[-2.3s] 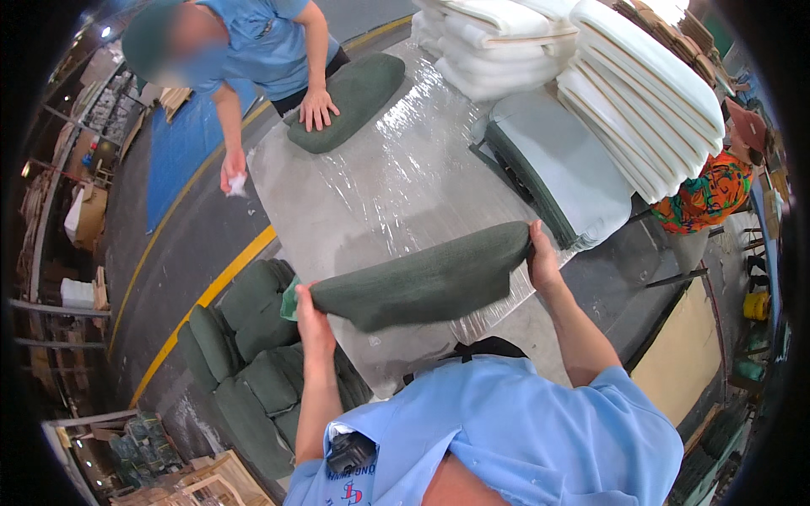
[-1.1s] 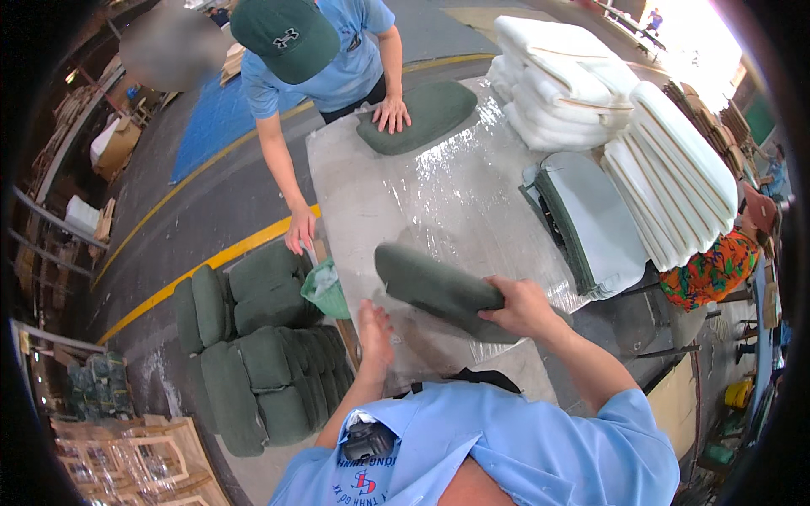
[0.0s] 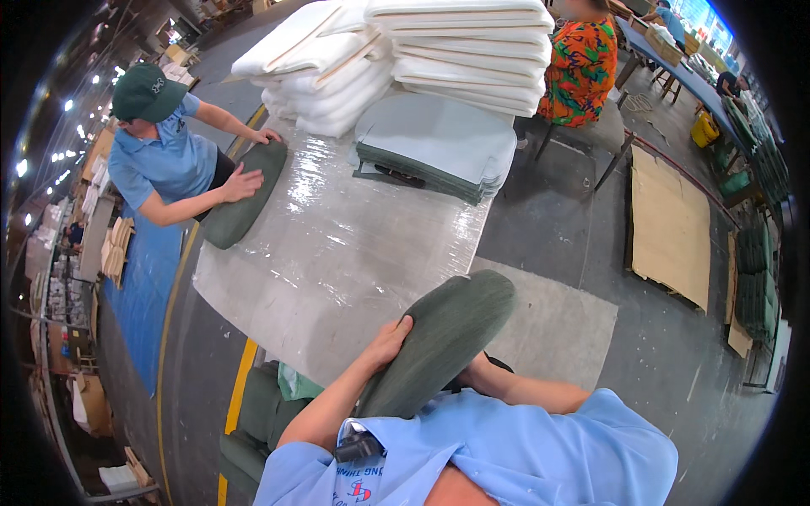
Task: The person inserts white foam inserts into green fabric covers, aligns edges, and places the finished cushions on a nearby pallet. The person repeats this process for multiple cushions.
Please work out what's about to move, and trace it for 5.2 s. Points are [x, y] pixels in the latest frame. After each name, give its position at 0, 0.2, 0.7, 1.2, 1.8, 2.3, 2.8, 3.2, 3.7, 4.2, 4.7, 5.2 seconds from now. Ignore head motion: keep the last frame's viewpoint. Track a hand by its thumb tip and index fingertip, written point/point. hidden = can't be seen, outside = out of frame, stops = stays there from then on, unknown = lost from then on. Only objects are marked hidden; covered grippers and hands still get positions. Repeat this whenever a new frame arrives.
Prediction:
green covered cushion: [437, 342] [427, 339] [447, 341] [447, 333] [425, 326] [386, 337] [385, 338] [389, 334] [373, 365] [308, 432] [341, 474] [336, 480]
left hand: [413, 313]/[420, 326] [410, 313]/[400, 315] [425, 297]/[415, 305] [422, 296]/[411, 290] [421, 375]/[400, 344] [364, 383]/[339, 365] [367, 386]/[327, 374] [357, 384]/[318, 386] [335, 405]/[306, 407] [381, 498]/[379, 494] outside outside/[382, 505]
right hand: [454, 320]/[438, 319] [448, 318]/[434, 318] [458, 307]/[446, 306] [458, 302]/[450, 302] [472, 315]/[460, 287] [435, 312]/[428, 283] [445, 300]/[435, 265] [453, 292]/[438, 260] [416, 341]/[389, 320] [326, 438]/[317, 420] [364, 472]/[372, 456] [370, 475]/[373, 465]

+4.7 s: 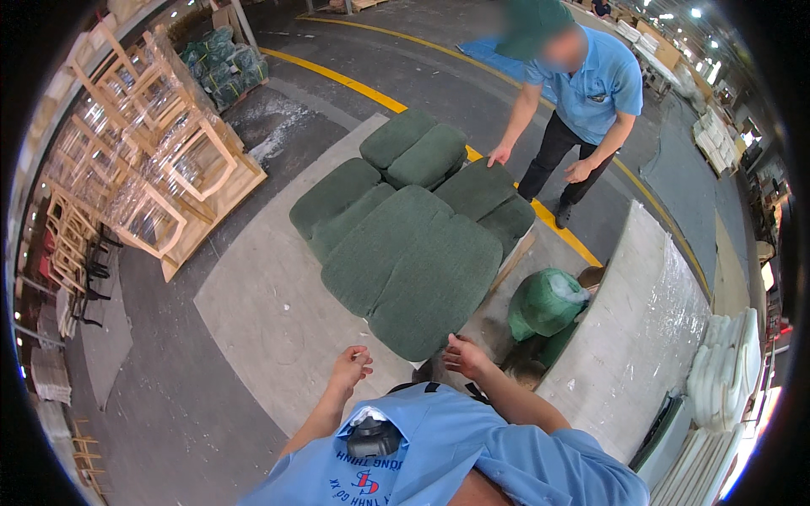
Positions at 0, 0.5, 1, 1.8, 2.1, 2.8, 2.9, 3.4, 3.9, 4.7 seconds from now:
green covered cushion: [437, 288] [443, 277] [575, 346] stops
left hand: [371, 350]/[369, 347] [390, 317]/[383, 320] [415, 312]/[413, 314] [502, 472]/[502, 461] [519, 470]/[519, 460] [650, 431]/[647, 429] [679, 427]/[678, 424] [738, 423]/[737, 413] unknown
right hand: [450, 330]/[451, 334] [443, 334]/[444, 335] [475, 391]/[471, 388] outside outside outside unknown

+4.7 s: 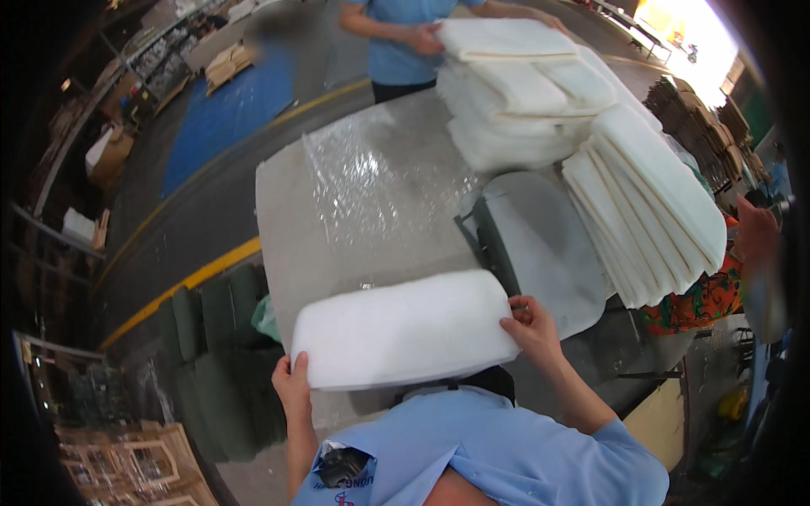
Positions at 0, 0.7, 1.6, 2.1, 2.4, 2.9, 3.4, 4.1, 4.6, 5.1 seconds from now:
white foam insert: [405, 330] [385, 337] [391, 353] [386, 359] [386, 361] [385, 372] [366, 380] stops
green fabric cover with grey lining: [544, 250] [544, 250] [544, 250] [544, 251] [543, 249] [530, 242] [344, 261] [321, 306] [322, 318] [337, 338]
left hand: [305, 352]/[304, 352] [305, 337]/[314, 341] [293, 344]/[294, 330] [371, 377]/[365, 346] [373, 384]/[366, 353] [376, 363]/[371, 327] [256, 237]/[239, 220] [293, 271]/[283, 248] [299, 287]/[296, 268] [327, 340]/[335, 324]
right hand: [506, 323]/[511, 305] [472, 296]/[468, 302] [479, 314]/[465, 325] [524, 283]/[530, 277] [524, 277]/[528, 272] [568, 210]/[570, 208] [463, 267]/[467, 258] [318, 269]/[308, 263] [327, 280]/[317, 273] [325, 299]/[330, 298]

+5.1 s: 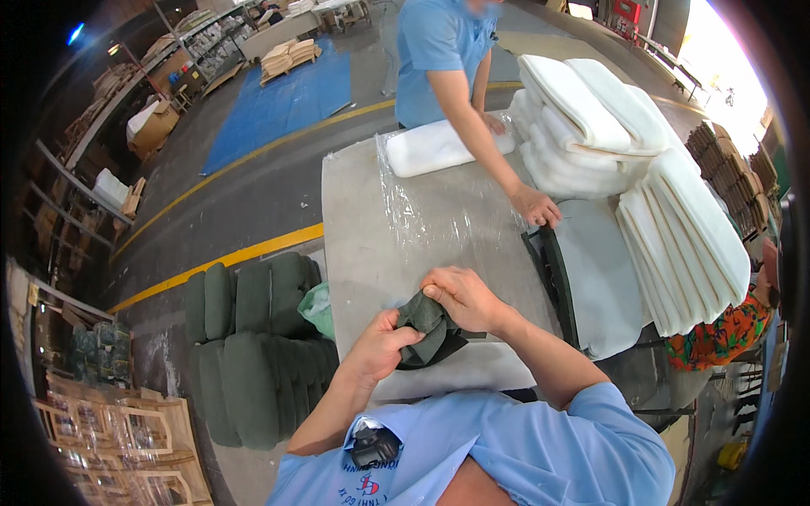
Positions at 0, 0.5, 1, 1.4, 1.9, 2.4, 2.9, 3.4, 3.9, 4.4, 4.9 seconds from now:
green fabric cover with grey lining: [427, 329] [413, 322] [417, 307] [418, 302] [434, 325] [444, 341] [422, 327] [431, 319] [396, 289] [419, 306] [408, 310]
left hand: [417, 330]/[427, 315] [390, 299]/[396, 285] [408, 291]/[396, 272] [409, 300]/[405, 275] [400, 300]/[406, 285] [395, 359]/[437, 343] [353, 325]/[393, 298] [366, 328]/[404, 291] [315, 278]/[365, 248] [352, 277]/[378, 272] [332, 315]/[371, 298]
right hand: [425, 289]/[426, 288] [427, 294]/[430, 276] [440, 289]/[432, 277] [449, 279]/[436, 263] [438, 306]/[436, 319] [408, 280]/[428, 294] [384, 252]/[393, 267] [390, 236]/[395, 239] [452, 251]/[455, 248] [468, 276]/[470, 264] [474, 259]/[473, 247]

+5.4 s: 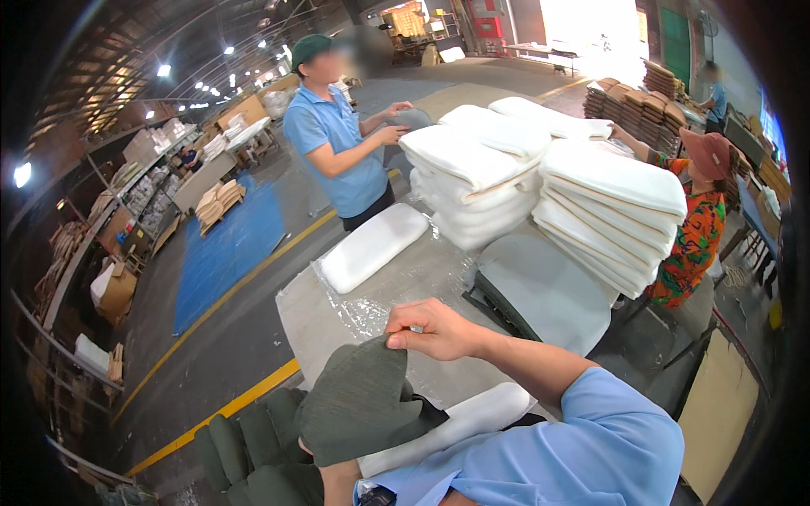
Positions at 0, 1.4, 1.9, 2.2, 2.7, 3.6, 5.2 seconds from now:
green fabric cover with grey lining: [364, 402] [389, 337] [392, 373] [396, 371] [406, 369] [419, 372] [434, 371]
left hand: [312, 407]/[325, 392] [366, 332]/[327, 305] [362, 358]/[363, 315] [367, 351]/[365, 327] [378, 372]/[387, 357] [396, 360]/[386, 347] [471, 423]/[478, 393]
right hand: [387, 345]/[391, 339] [474, 347]/[477, 300] [395, 331]/[389, 323] [394, 336]/[396, 335] [393, 334]/[404, 325] [409, 323]/[409, 329] [397, 304]/[406, 307]

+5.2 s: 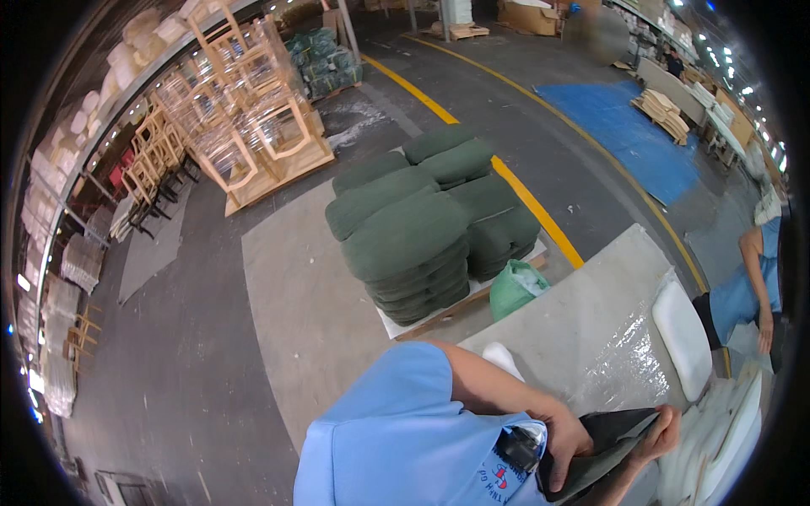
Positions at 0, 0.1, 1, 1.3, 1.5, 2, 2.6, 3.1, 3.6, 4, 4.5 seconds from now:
green fabric cover with grey lining: [605, 449] [608, 450] [617, 387] [620, 389] [618, 390] [619, 379] [626, 373] [623, 383] [660, 368] [655, 358] [617, 365]
left hand: [554, 490]/[574, 491] [562, 494]/[576, 490] [611, 335]/[636, 356] [605, 300]/[634, 332] [611, 297]/[631, 323] [617, 391]/[634, 378] [627, 320]/[636, 326] [620, 350]/[633, 362] [637, 383]/[660, 368] [600, 357]/[621, 360] [634, 356]/[654, 354]
right hand: [669, 412]/[660, 415] [675, 412]/[664, 414] [642, 402]/[653, 393] [657, 404]/[662, 408] [656, 408]/[658, 412] [644, 413]/[660, 405] [645, 421]/[652, 417] [650, 422]/[657, 419] [645, 405]/[683, 388] [641, 386]/[660, 375] [669, 408]/[689, 400]

